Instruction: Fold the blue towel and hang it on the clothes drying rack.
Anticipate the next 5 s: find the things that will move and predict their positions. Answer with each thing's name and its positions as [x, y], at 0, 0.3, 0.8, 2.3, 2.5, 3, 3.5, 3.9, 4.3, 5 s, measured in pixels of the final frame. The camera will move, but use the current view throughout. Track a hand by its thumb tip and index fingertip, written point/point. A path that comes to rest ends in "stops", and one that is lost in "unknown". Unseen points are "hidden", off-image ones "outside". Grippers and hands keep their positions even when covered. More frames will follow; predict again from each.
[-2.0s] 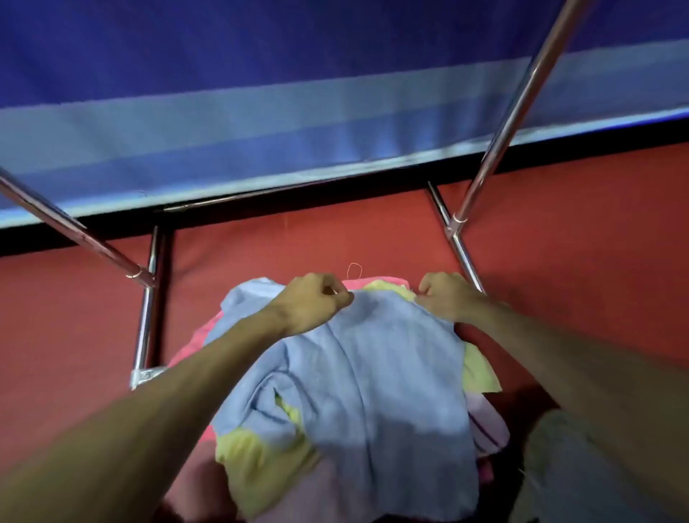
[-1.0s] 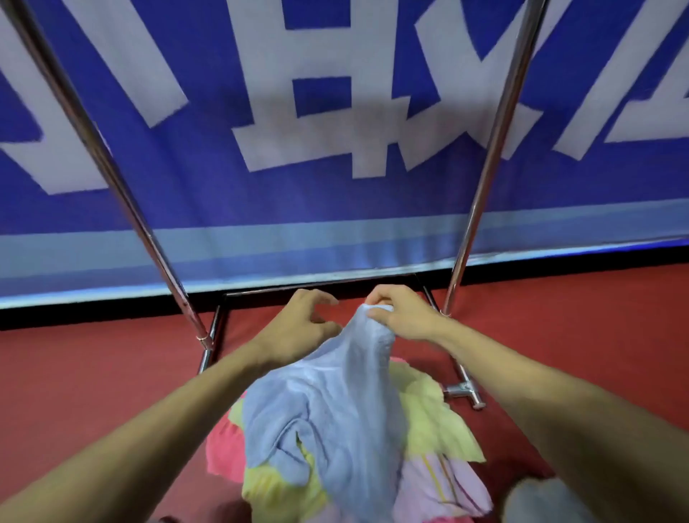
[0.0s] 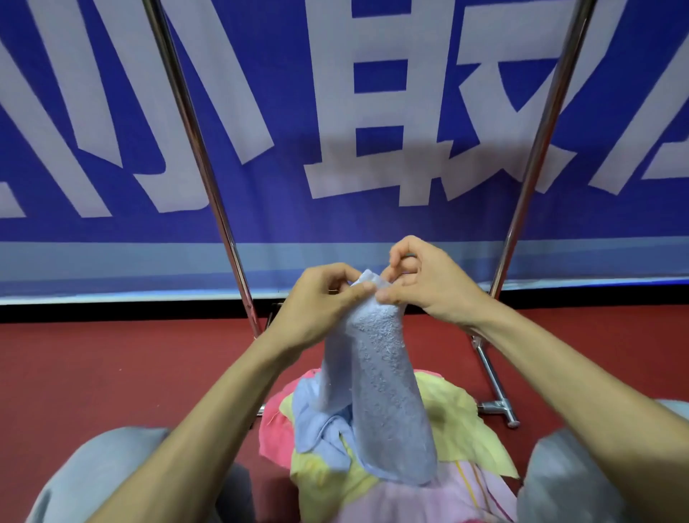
light blue towel: [371, 383] [366, 375] [324, 334] [360, 361] [369, 362] [363, 363] [320, 360] [329, 350] [351, 361] [368, 306]
left hand: [377, 281]/[372, 292] [350, 251]/[354, 265] [258, 217]/[269, 226] [361, 267]/[367, 275] [366, 278]/[376, 279] [362, 267]/[378, 276] [326, 246]/[337, 262] [309, 246]/[318, 258] [312, 263]/[307, 265] [292, 156]/[292, 153]
right hand: [376, 300]/[392, 269] [371, 317]/[382, 310] [395, 354]/[389, 349] [374, 282]/[380, 287] [376, 272]/[382, 281] [371, 272]/[382, 276] [346, 310]/[335, 295] [348, 324]/[366, 320] [398, 294]/[407, 288] [436, 132]/[439, 144]

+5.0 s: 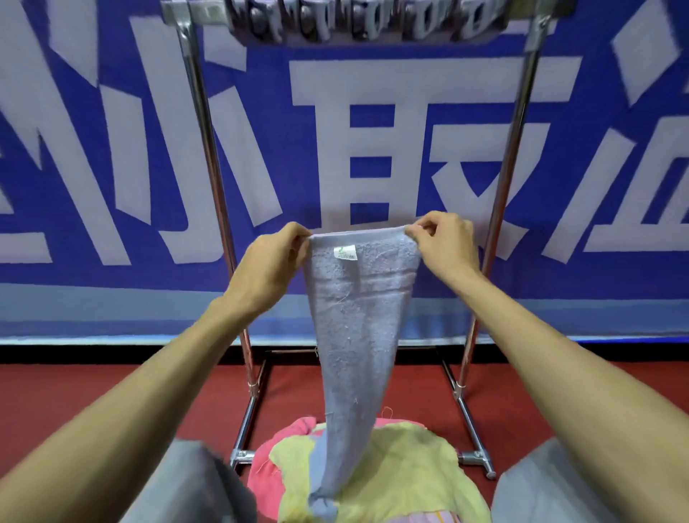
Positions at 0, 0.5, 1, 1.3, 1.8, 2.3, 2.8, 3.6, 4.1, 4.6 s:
light blue towel: [357, 350] [368, 257] [366, 270] [362, 339] [368, 409] [367, 429] [373, 422] [378, 415] [379, 406] [374, 317]
left hand: [307, 239]/[306, 235] [277, 81]/[279, 81] [297, 100]/[301, 101] [310, 215]/[315, 221] [344, 328]/[349, 334] [360, 341]/[364, 340] [337, 366]/[348, 315] [369, 340]/[369, 336] [372, 318]/[375, 320] [366, 182]/[373, 188]
right hand: [408, 225]/[410, 232] [431, 73]/[426, 74] [436, 97]/[433, 101] [414, 221]/[411, 222] [387, 312]/[386, 311] [369, 336]/[367, 338] [369, 331]/[375, 326] [393, 321]/[384, 315] [395, 302]/[392, 291] [399, 175]/[403, 167]

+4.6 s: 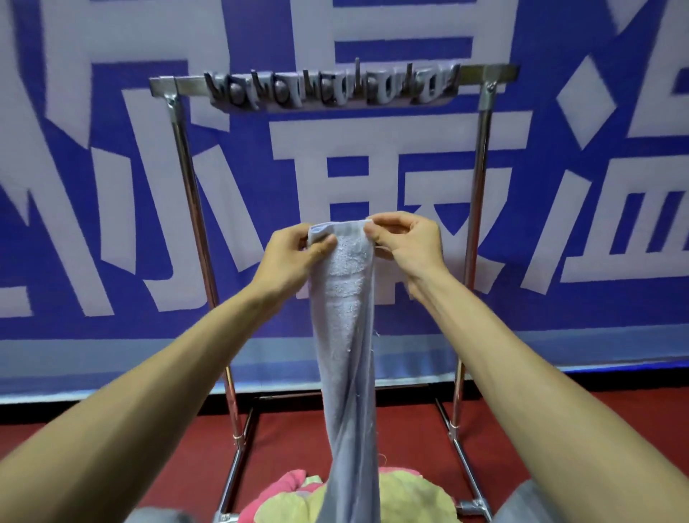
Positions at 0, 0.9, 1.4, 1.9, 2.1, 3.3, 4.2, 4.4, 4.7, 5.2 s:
light blue towel: [347, 367] [346, 311] [352, 369] [345, 415] [346, 416] [359, 444] [342, 418] [360, 412] [378, 420] [352, 432]
left hand: [334, 237]/[341, 241] [328, 145]/[336, 147] [322, 237]/[329, 241] [301, 333]/[303, 337] [294, 345]/[298, 346] [348, 370]/[354, 376] [313, 349]/[316, 360] [338, 350]/[339, 369] [362, 388]/[362, 396] [343, 365]/[344, 363]
right hand: [364, 228]/[368, 221] [360, 143]/[361, 133] [359, 252]/[347, 283] [352, 377]/[352, 371] [350, 375]/[348, 371] [380, 352]/[373, 370] [351, 374]/[351, 368] [360, 359]/[360, 354] [377, 346]/[378, 343] [377, 346]/[366, 355]

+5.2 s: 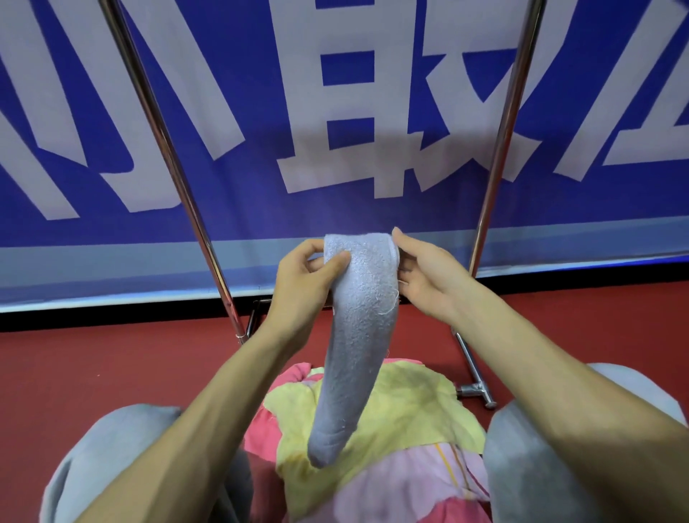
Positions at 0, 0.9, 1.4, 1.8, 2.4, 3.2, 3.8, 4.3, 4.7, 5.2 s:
light blue towel: [358, 329] [359, 320] [338, 340] [358, 225] [214, 126] outside [178, 36] [182, 40] stops
left hand: [346, 254]/[346, 252] [328, 260]/[334, 259] [372, 255]/[362, 271] [338, 109]/[332, 112] outside outside outside outside [329, 201]/[349, 207] [399, 334]/[397, 327]
right hand: [388, 232]/[374, 245] [358, 265]/[356, 258] [395, 225]/[390, 228] [344, 119]/[333, 160] outside outside outside outside [385, 188]/[380, 193] [437, 334]/[432, 339]

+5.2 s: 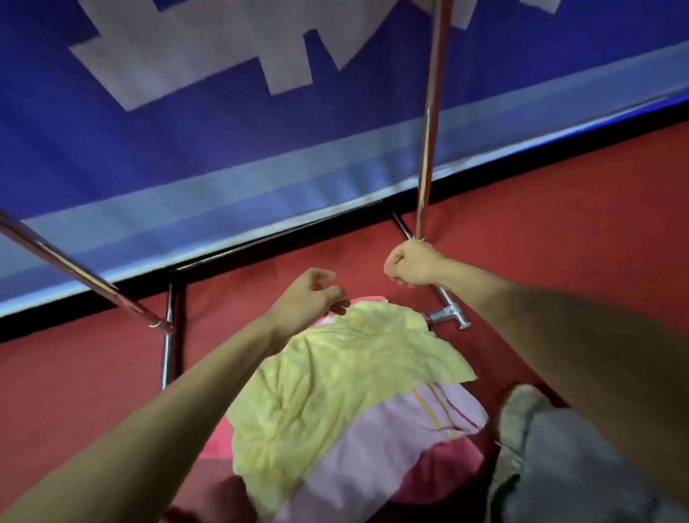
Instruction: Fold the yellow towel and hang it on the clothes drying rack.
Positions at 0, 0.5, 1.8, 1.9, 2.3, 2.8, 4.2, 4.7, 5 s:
yellow towel: [334, 377] [342, 381] [178, 480] [151, 488] [228, 482] [234, 446] [199, 496] [215, 503] [219, 506]
left hand: [341, 292]/[338, 280] [350, 307]/[349, 298] [97, 257]/[116, 207] [96, 270]/[130, 238] [174, 296]/[155, 326] [93, 233]/[134, 264] [127, 252]/[160, 260] [188, 279]/[203, 266] [185, 279]/[194, 274]
right hand: [393, 271]/[388, 278] [414, 320]/[423, 319] [130, 245]/[96, 247] [110, 234]/[77, 228] [163, 172]/[134, 158] [235, 160]/[215, 147] [217, 255]/[220, 264] [199, 258]/[199, 264] [193, 255]/[184, 266]

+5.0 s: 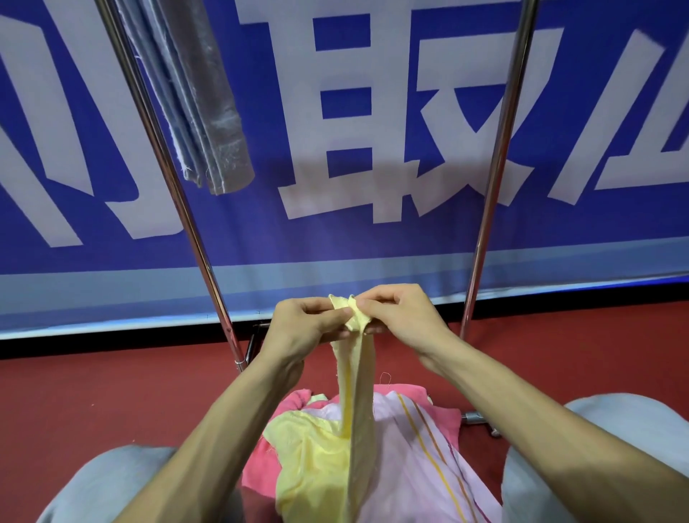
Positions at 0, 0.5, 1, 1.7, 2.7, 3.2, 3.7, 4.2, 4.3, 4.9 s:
yellow towel: [342, 431] [338, 432] [362, 423] [362, 411] [365, 411] [354, 406] [330, 383] [318, 208] [314, 130] [345, 125]
left hand: [350, 313]/[352, 313] [340, 313]/[349, 317] [351, 318]/[353, 295] [358, 317]/[368, 327] [331, 317]/[340, 321] [324, 302]/[305, 305] [282, 241]/[276, 250] outside outside outside
right hand: [356, 304]/[350, 308] [346, 316]/[345, 307] [393, 289]/[379, 299] [405, 275]/[392, 278] [435, 267]/[417, 270] [417, 274]/[410, 270] [402, 234]/[393, 232] outside outside outside

